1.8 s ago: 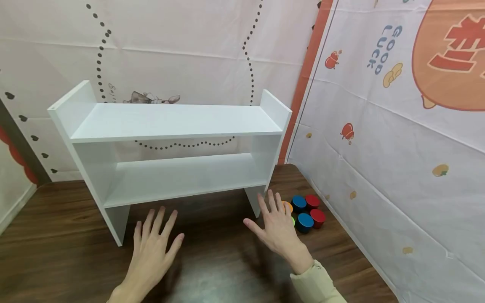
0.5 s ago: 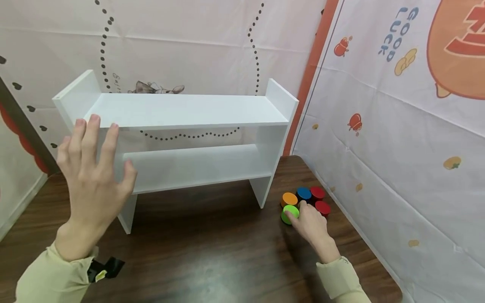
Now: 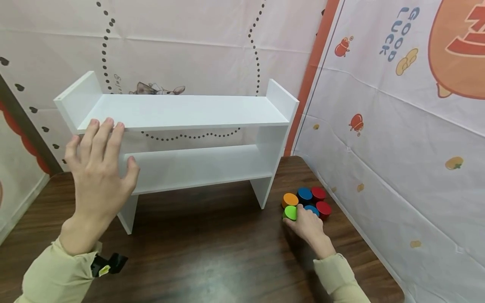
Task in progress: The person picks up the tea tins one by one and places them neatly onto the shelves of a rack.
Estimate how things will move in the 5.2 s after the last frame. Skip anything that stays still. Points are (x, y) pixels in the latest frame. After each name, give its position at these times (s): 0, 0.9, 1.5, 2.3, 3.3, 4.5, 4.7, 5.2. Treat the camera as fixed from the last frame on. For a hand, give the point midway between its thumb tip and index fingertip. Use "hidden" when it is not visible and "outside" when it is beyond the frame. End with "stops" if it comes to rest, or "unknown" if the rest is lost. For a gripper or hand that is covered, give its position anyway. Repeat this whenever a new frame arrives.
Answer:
lime green tea tin: (291, 214) (278, 203) (264, 176) (245, 125) (206, 105) (199, 107) stops
right hand: (289, 218) (273, 204) (260, 177) (241, 124) (199, 104) (271, 125) (295, 149) (313, 210)

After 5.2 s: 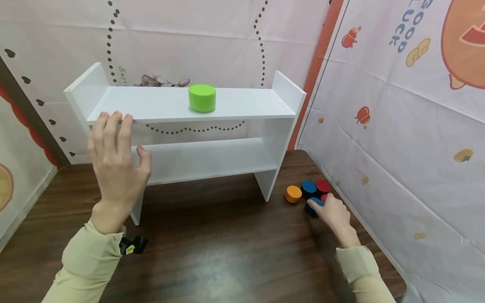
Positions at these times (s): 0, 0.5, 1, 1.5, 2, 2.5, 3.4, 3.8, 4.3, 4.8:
blue tea tin: (313, 206) (315, 206) (308, 206) (298, 189) (289, 164) (279, 135) (247, 95) (239, 97) stops
right hand: (314, 203) (314, 208) (306, 206) (295, 189) (286, 164) (277, 134) (243, 94) (237, 95) (256, 92) (300, 154)

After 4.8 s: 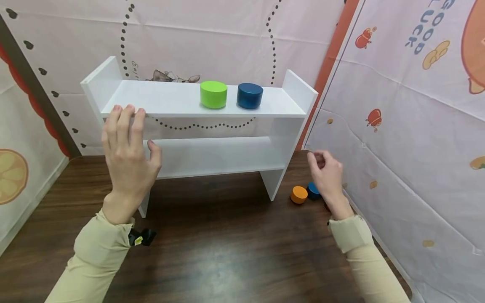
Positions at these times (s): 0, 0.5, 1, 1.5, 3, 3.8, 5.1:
orange tea tin: (299, 194) (299, 194) (298, 194) (301, 189) (294, 104) (283, 97) (282, 97)
right hand: (308, 154) (297, 196) (295, 194) (296, 188) (286, 98) (278, 91) (331, 202)

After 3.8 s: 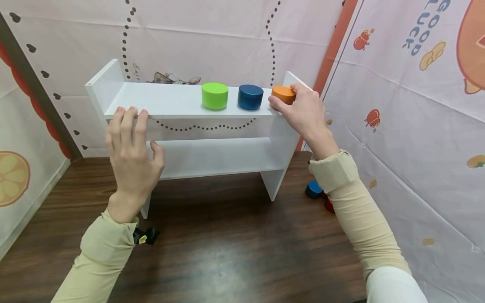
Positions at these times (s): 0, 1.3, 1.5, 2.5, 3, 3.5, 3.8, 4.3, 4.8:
red tea tin: (330, 205) (334, 201) (334, 201) (313, 183) (295, 175) (268, 166) (251, 160) (232, 156) (222, 157)
right hand: (278, 92) (330, 201) (332, 203) (311, 181) (291, 175) (264, 166) (248, 159) (227, 155) (217, 157)

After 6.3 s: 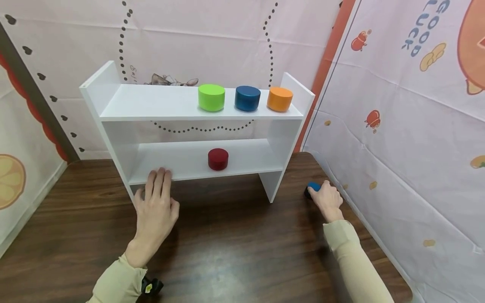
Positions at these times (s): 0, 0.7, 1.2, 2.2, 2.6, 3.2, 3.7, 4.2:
blue tea tin: (312, 189) (307, 191) (301, 190) (285, 171) (269, 163) (251, 157) (245, 156) (245, 157)
right hand: (314, 188) (307, 191) (301, 190) (284, 171) (269, 163) (249, 156) (244, 155) (304, 163)

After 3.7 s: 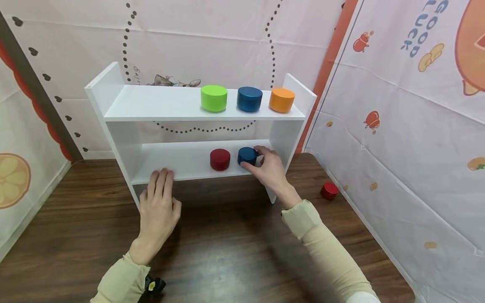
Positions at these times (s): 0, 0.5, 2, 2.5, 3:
red tea tin: (329, 190) hidden (317, 193) (307, 186) (292, 177)
right hand: (246, 156) (305, 164) (316, 192) (306, 185) (289, 178)

